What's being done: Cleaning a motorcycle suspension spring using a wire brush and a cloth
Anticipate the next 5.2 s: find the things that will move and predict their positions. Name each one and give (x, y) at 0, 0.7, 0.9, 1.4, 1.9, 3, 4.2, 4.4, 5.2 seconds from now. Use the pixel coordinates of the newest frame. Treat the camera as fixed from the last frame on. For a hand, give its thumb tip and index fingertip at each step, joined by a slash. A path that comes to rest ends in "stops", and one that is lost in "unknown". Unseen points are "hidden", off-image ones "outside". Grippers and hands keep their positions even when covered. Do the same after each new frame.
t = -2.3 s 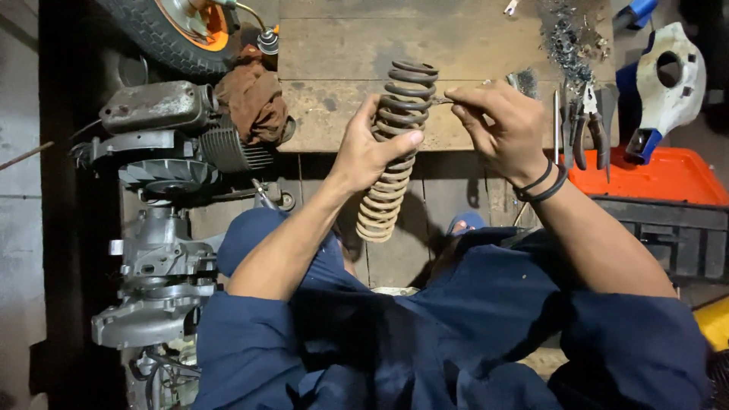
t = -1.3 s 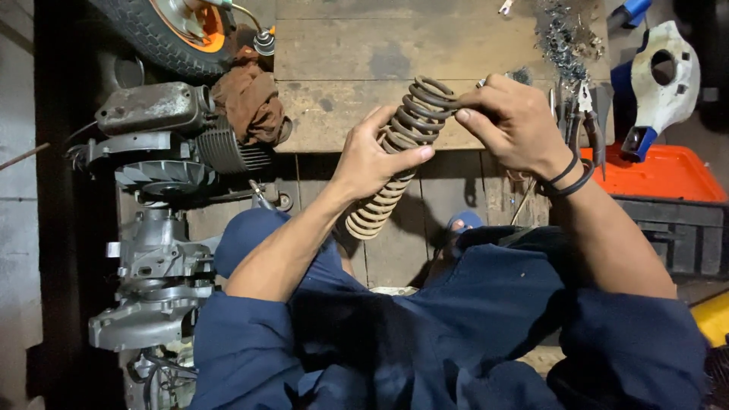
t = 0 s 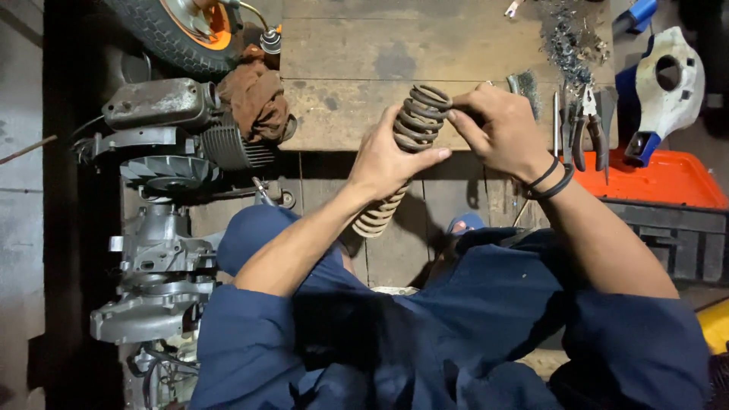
dirty coil suspension spring: (399, 163) (402, 178) (407, 188) (406, 174) (399, 159) (395, 154) (404, 185) (405, 176) (395, 169)
left hand: (441, 153)/(417, 114) (438, 166)/(433, 138) (441, 169)/(444, 159) (438, 159)/(435, 125) (448, 143)/(417, 108) (438, 134)/(414, 108) (439, 163)/(444, 155) (438, 152)/(438, 141) (426, 141)/(426, 131)
right hand: (453, 114)/(448, 107) (451, 111)/(442, 106) (448, 111)/(438, 107) (454, 108)/(444, 105) (449, 100)/(448, 97) (457, 107)/(453, 99) (459, 110)/(450, 106) (460, 111)/(454, 109) (449, 114)/(445, 108)

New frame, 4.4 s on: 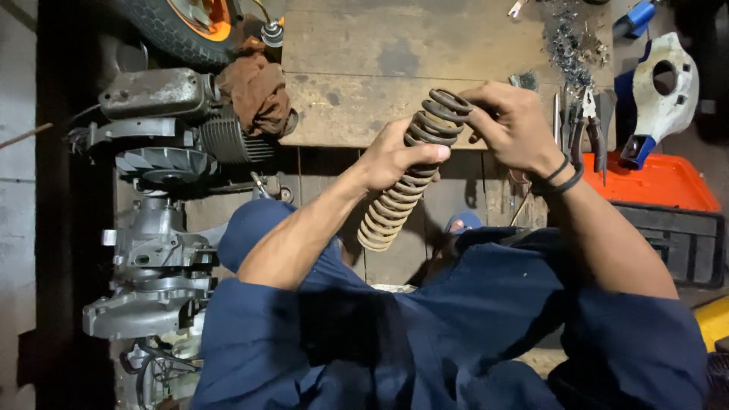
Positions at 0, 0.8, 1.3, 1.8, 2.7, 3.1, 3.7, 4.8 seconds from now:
dirty coil suspension spring: (412, 173) (402, 166) (411, 172) (406, 162) (403, 167) (405, 184) (401, 171) (421, 187)
small thin metal scraping tool: hidden (448, 104) (463, 106) (457, 107) (457, 108) (457, 109) (458, 111) hidden
left hand: (447, 150)/(446, 139) (435, 139)/(435, 129) (441, 152)/(449, 126) (456, 156)/(427, 109) (449, 152)/(426, 115) (447, 172)/(451, 148) (447, 157)/(440, 130) (444, 168)/(465, 149)

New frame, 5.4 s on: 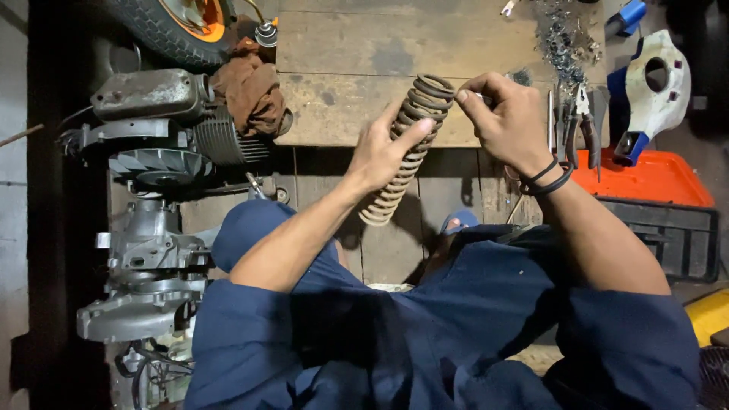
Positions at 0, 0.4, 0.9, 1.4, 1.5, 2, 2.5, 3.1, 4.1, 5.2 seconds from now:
dirty coil suspension spring: (404, 153) (397, 157) (395, 162) (402, 177) (404, 177) (403, 189) (409, 182) (405, 170) (408, 168) (378, 89)
small thin metal scraping tool: (454, 93) (448, 99) (443, 106) (455, 112) (457, 111) (451, 110) hidden hidden (458, 96) (419, 80)
left hand: (430, 125)/(423, 101) (441, 136)/(414, 108) (440, 142)/(414, 108) (439, 159)/(438, 134) (440, 160)/(440, 139) (421, 158)/(445, 155) (427, 154)/(445, 147) (443, 158)/(442, 138) (442, 146)/(443, 126) (407, 101)/(396, 51)
right hand: (460, 93)/(463, 100) (455, 101)/(457, 103) (454, 103)/(450, 101) (461, 110)/(455, 107) (462, 110)/(456, 108) (457, 110)/(451, 108) (451, 102)/(445, 97) (457, 105)/(449, 99) (461, 93)/(453, 92) (421, 80)/(425, 84)

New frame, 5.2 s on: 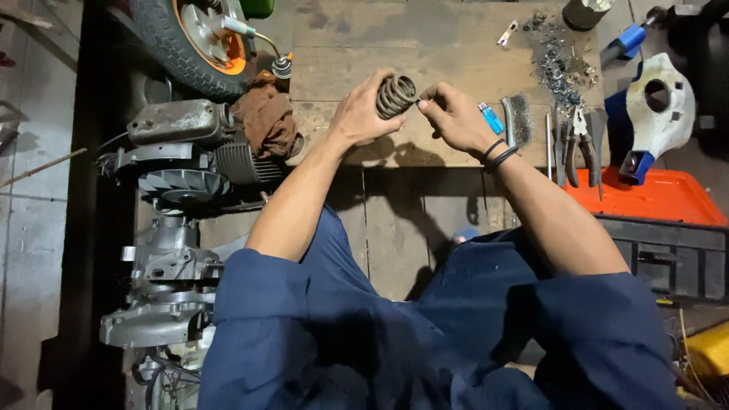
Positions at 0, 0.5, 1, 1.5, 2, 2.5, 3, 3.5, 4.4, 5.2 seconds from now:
dirty coil suspension spring: (379, 110) (378, 110) (367, 135) (379, 112) (374, 108) (370, 141) (374, 113) (343, 121) (354, 140) (354, 147)
small thin metal scraping tool: (417, 101) (411, 107) (413, 101) (419, 92) (412, 93) (419, 98) (413, 96) (408, 93) (429, 125) (420, 123)
left hand: (407, 120)/(396, 76) (401, 117)/(393, 83) (408, 127)/(397, 88) (409, 112)/(397, 80) (405, 104)/(382, 83) (410, 121)/(399, 87) (405, 105)/(387, 80) (392, 97)/(372, 73) (409, 149)/(404, 116) (397, 157)/(402, 120)
right hand: (418, 101)/(423, 105) (416, 107)/(420, 114) (417, 104)/(419, 94) (422, 92)/(423, 86) (419, 96)/(428, 98) (429, 90)/(428, 88) (428, 88)/(425, 81) (418, 95)/(427, 103) (437, 127)/(438, 122) (435, 126)/(441, 126)

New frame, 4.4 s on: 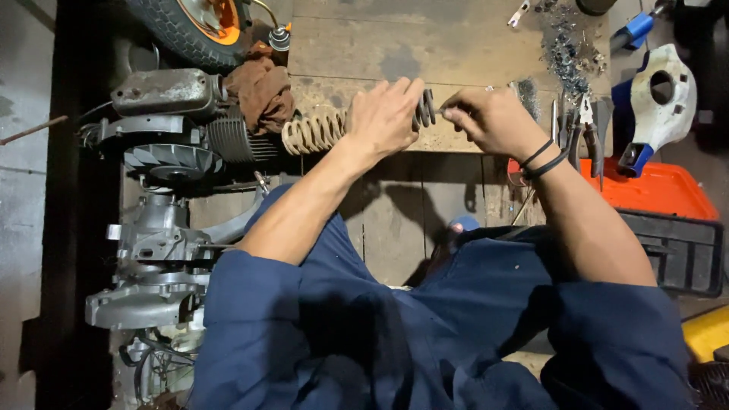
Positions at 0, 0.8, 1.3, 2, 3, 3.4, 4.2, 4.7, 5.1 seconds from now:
dirty coil suspension spring: (358, 123) (359, 130) (363, 123) (359, 124) (353, 117) (352, 102) (350, 103) (354, 99) (356, 93)
left hand: (415, 135)/(412, 99) (403, 142)/(410, 104) (401, 142)/(414, 100) (403, 142)/(417, 96) (403, 128)/(417, 103) (411, 102)/(424, 95) (408, 100)/(420, 89) (415, 94)/(424, 96) (421, 87)/(431, 80)
right hand: (447, 112)/(447, 107) (445, 111)/(451, 111) (455, 116)/(452, 117) (448, 117)/(449, 121) (457, 117)/(462, 118) (447, 123)/(444, 119) (459, 123)/(450, 120) (445, 118)/(450, 114) (451, 114)/(455, 111)

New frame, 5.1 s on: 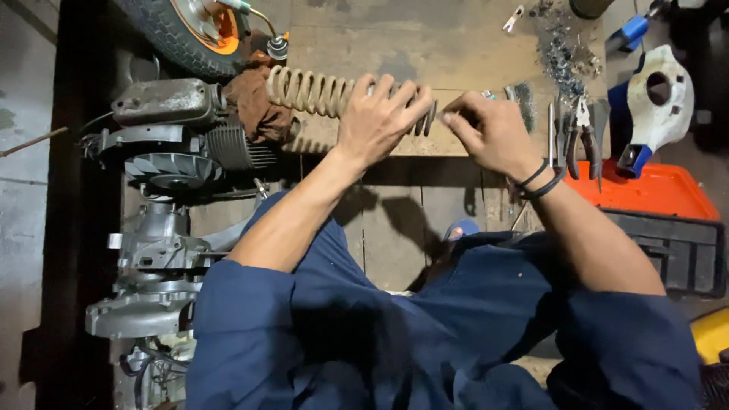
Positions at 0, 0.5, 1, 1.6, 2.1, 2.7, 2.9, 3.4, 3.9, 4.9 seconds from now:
dirty coil suspension spring: (350, 99) (364, 94) (370, 92) (363, 97) (363, 122) (355, 115) (354, 109) (355, 96) (348, 94) (355, 102)
small thin metal scraping tool: (440, 115) (436, 126) (449, 129) (445, 119) (440, 111) (434, 118) (433, 128) (439, 125) (439, 121) (438, 131)
left hand: (414, 93)/(423, 85) (416, 93)/(426, 85) (419, 89)/(433, 95) (428, 104)/(423, 100) (404, 144)/(424, 99) (403, 121)/(416, 102) (414, 110)/(418, 102) (429, 102)/(423, 97) (408, 89)/(427, 88) (413, 102)/(430, 96)
right hand: (445, 118)/(448, 115) (441, 125)/(446, 131) (457, 123)/(468, 128) (453, 122)/(461, 118) (445, 120)/(456, 119) (444, 128)/(449, 124) (446, 133)/(451, 129) (446, 128)/(450, 125) (449, 126)/(457, 124) (444, 127)/(453, 131)

